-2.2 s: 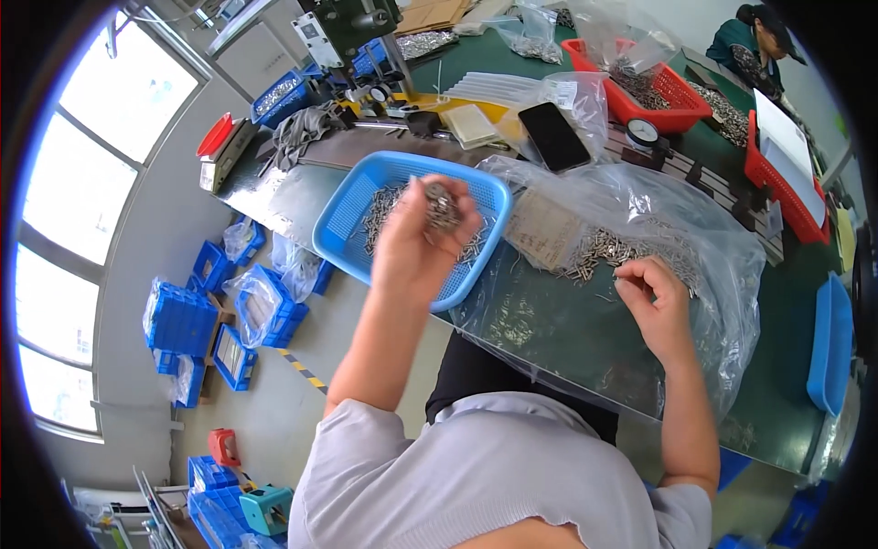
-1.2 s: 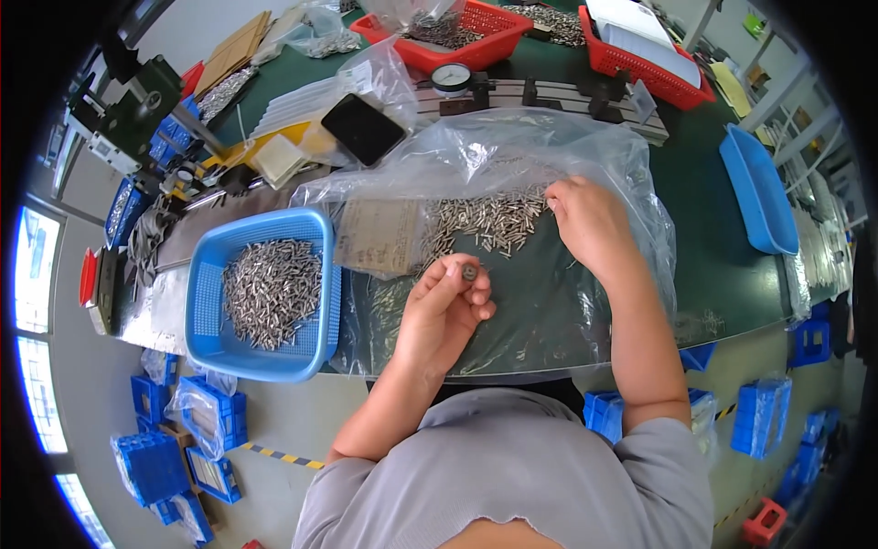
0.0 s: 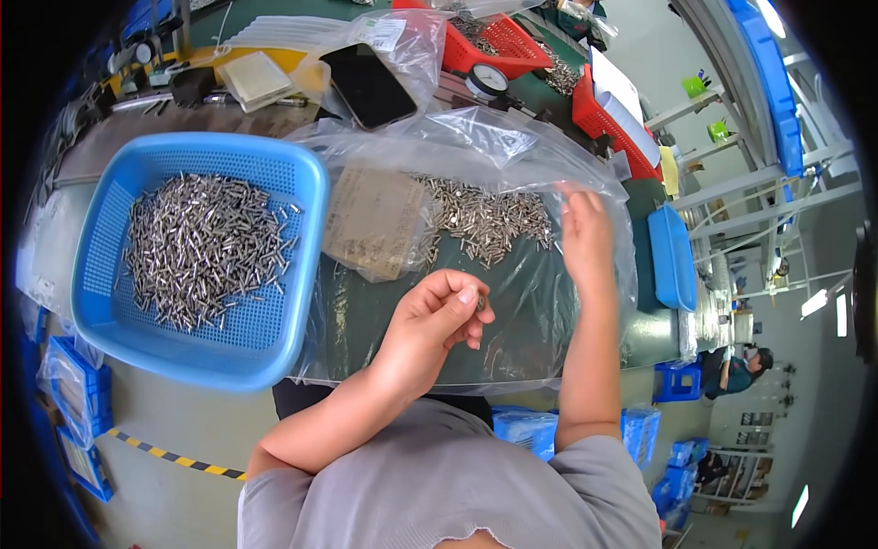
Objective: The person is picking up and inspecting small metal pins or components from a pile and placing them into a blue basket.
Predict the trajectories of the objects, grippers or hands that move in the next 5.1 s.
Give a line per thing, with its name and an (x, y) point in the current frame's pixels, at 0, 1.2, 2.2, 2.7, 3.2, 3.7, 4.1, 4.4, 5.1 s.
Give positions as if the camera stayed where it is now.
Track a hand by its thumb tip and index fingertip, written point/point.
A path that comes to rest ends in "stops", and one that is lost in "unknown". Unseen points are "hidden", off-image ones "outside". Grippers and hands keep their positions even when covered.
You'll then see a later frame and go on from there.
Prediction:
small round metal ring gauge: (480, 301) (489, 296) (487, 288) (476, 305) (476, 301) (479, 310) (489, 324) hidden hidden
large clear plastic bag: (494, 233) (499, 233) (495, 213) (466, 221) (500, 233) (494, 236) (487, 231) (478, 230) (478, 230)
small plastic pouch with paper label: (377, 220) (377, 220) (377, 220) (377, 220) (377, 220) (377, 220) (377, 220) (377, 220) (407, 102)
left hand: (470, 288)/(484, 294) (480, 286)/(489, 293) (478, 286)/(489, 290) (467, 291)/(479, 296) (468, 289)/(478, 292) (473, 300)/(481, 299) (486, 314)/(493, 309) (501, 379)/(505, 368) (515, 372)/(516, 366)
right hand: (568, 208)/(558, 188) (577, 202)/(578, 190) (590, 143)/(584, 116) (557, 184)/(577, 167) (515, 225)/(507, 208) (557, 237)/(551, 236) (522, 235)/(514, 226) (430, 286)/(419, 221) (457, 103)/(437, 91)

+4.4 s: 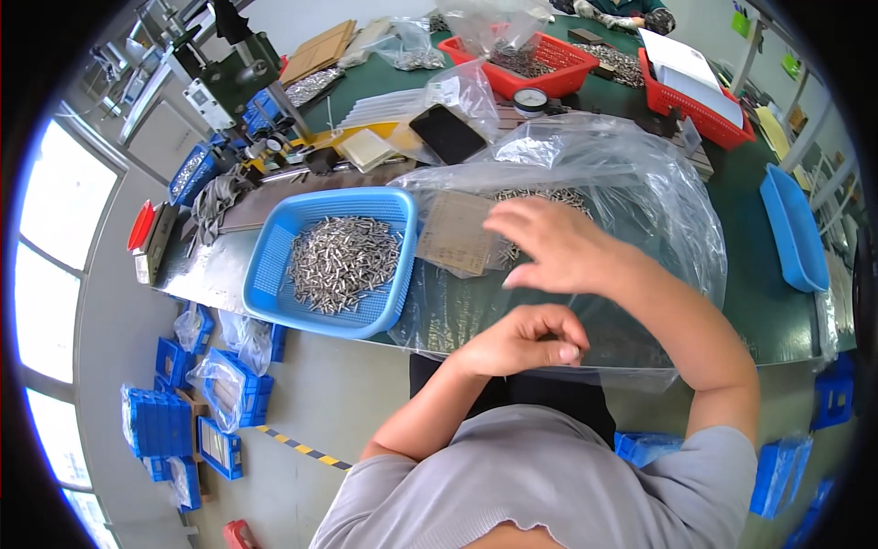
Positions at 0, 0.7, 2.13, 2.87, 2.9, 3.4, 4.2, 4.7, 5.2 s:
small round metal ring gauge: hidden hidden hidden (512, 259) (513, 263) (507, 266) (497, 270) (514, 266) (514, 272)
small plastic pouch with paper label: (457, 231) (441, 143) (298, 266) stops
left hand: (574, 355)/(582, 347) (589, 349)/(595, 345) (591, 359)/(597, 351) (497, 252)/(515, 251) (501, 256)/(517, 255) (571, 321)/(572, 312) (478, 262)/(500, 260) (500, 264)/(512, 260) (498, 266)/(514, 263)
right hand: (517, 278)/(494, 224) (477, 131)/(469, 127) (506, 192)/(491, 189) (550, 236)/(546, 227) (548, 238)/(544, 230) (550, 246)/(536, 238) (535, 273)/(523, 252) (535, 263)/(532, 251) (531, 263)/(530, 262)

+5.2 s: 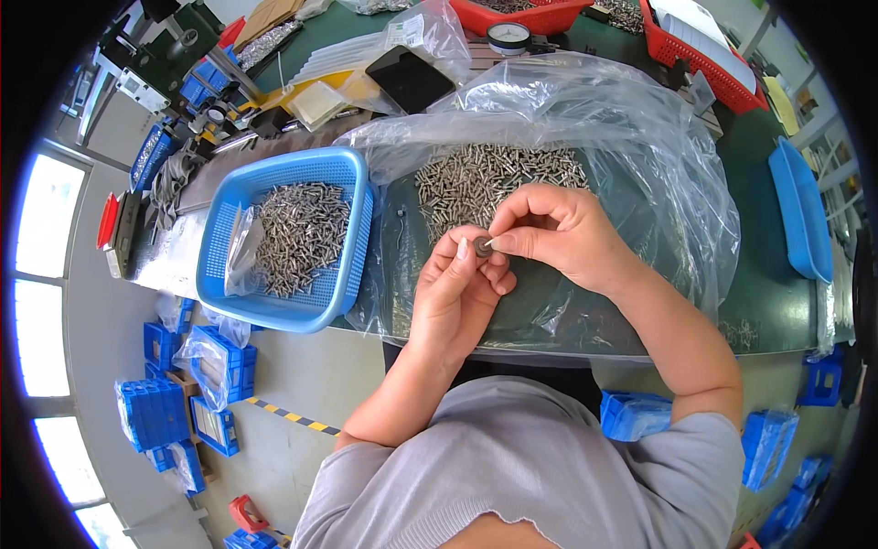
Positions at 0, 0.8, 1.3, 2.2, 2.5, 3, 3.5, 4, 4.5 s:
small metal pin: hidden (488, 230) (476, 245) hidden hidden hidden hidden hidden hidden
right hand: (502, 238)/(502, 236) (503, 234)/(492, 219) (498, 248)/(495, 233) (505, 230)/(502, 222) (490, 243)/(487, 236) (493, 254)/(490, 241) (496, 241)/(504, 232) (495, 242)/(500, 236) (500, 237)/(495, 228)

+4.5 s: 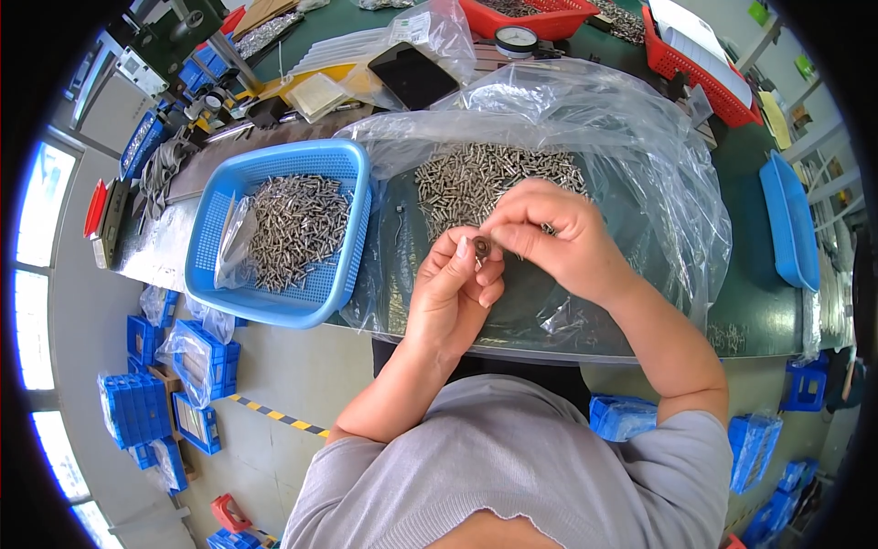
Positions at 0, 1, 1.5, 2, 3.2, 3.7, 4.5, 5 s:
small round metal ring gauge: (481, 247) (456, 240) (475, 248) (485, 247) (480, 248) (466, 240) (470, 244) (484, 250)
left hand: (462, 240)/(477, 238) (430, 237)/(454, 222) (451, 237)/(476, 238) (463, 233)/(483, 236) (454, 233)/(480, 234) (442, 231)/(470, 224) (446, 233)/(472, 229) (462, 233)/(484, 235)
right hand: (502, 236)/(498, 227) (508, 246)/(505, 239) (507, 233)/(514, 225) (495, 237)/(503, 236) (507, 246)/(504, 236) (523, 237)/(518, 225) (516, 224)/(511, 219) (502, 238)/(501, 238)

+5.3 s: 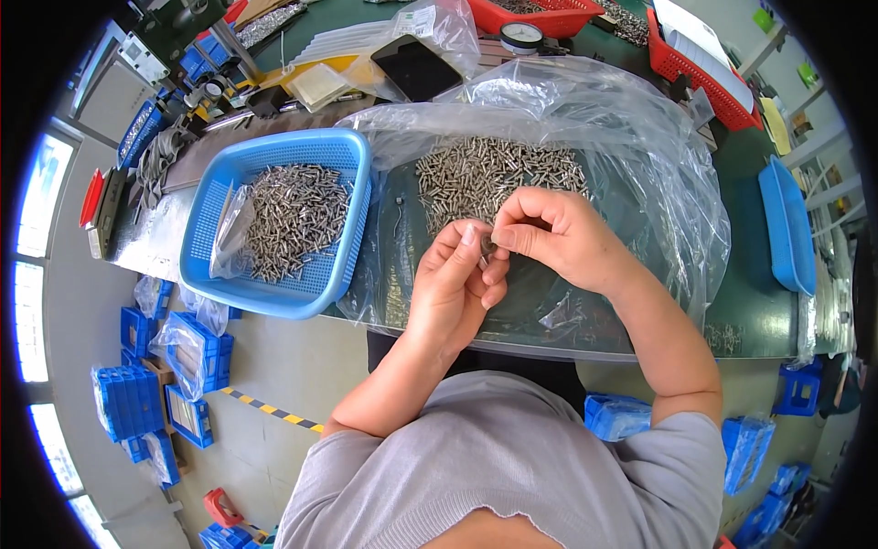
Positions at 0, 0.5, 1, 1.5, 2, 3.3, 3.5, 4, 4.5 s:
small round metal ring gauge: (488, 244) (487, 248) (464, 230) (468, 232) (486, 241) (460, 232) (468, 233) stops
left hand: (466, 227)/(486, 229) (468, 236)/(490, 245) (439, 223)/(472, 225) (443, 228)/(470, 224) (467, 235)/(482, 229) (435, 228)/(463, 222) (444, 231)/(467, 224) (450, 235)/(469, 224) (451, 233)/(469, 224)
right hand: (500, 236)/(506, 236) (490, 249)/(500, 234) (508, 224)/(510, 215) (518, 230)/(515, 222) (504, 234)/(499, 227) (517, 238)/(514, 230) stops

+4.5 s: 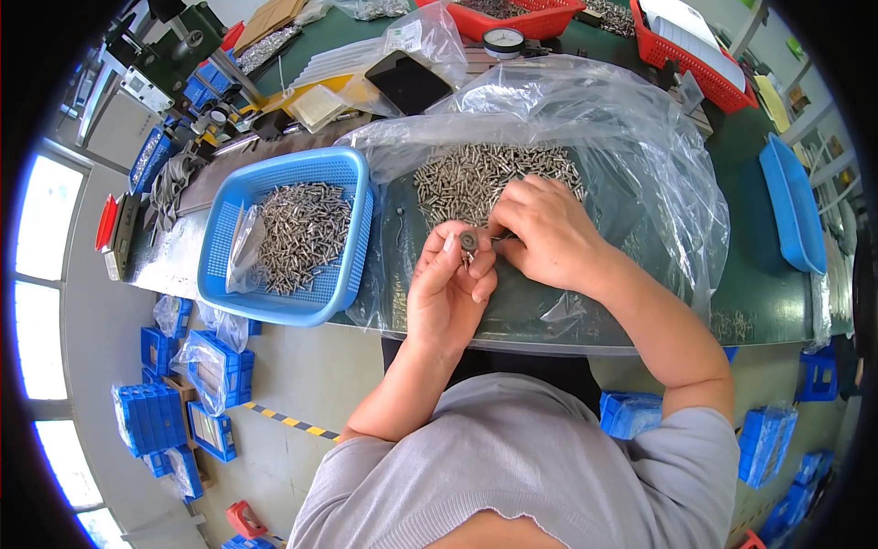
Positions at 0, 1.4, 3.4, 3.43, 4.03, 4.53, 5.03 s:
small round metal ring gauge: (468, 240) (483, 253) (485, 241) (485, 242) (471, 241) (486, 245) (484, 252)
left hand: (447, 239)/(464, 229) (467, 243)/(484, 246) (463, 231)/(486, 232) (460, 231)/(485, 231) (449, 232)/(469, 226) (465, 234)/(482, 234) (467, 237)/(488, 239)
right hand: (509, 240)/(509, 235) (490, 251)/(497, 237) (499, 245)/(501, 227) (499, 245)/(501, 229) (521, 242)/(522, 234) (501, 236)/(508, 235) (496, 250)/(501, 235)

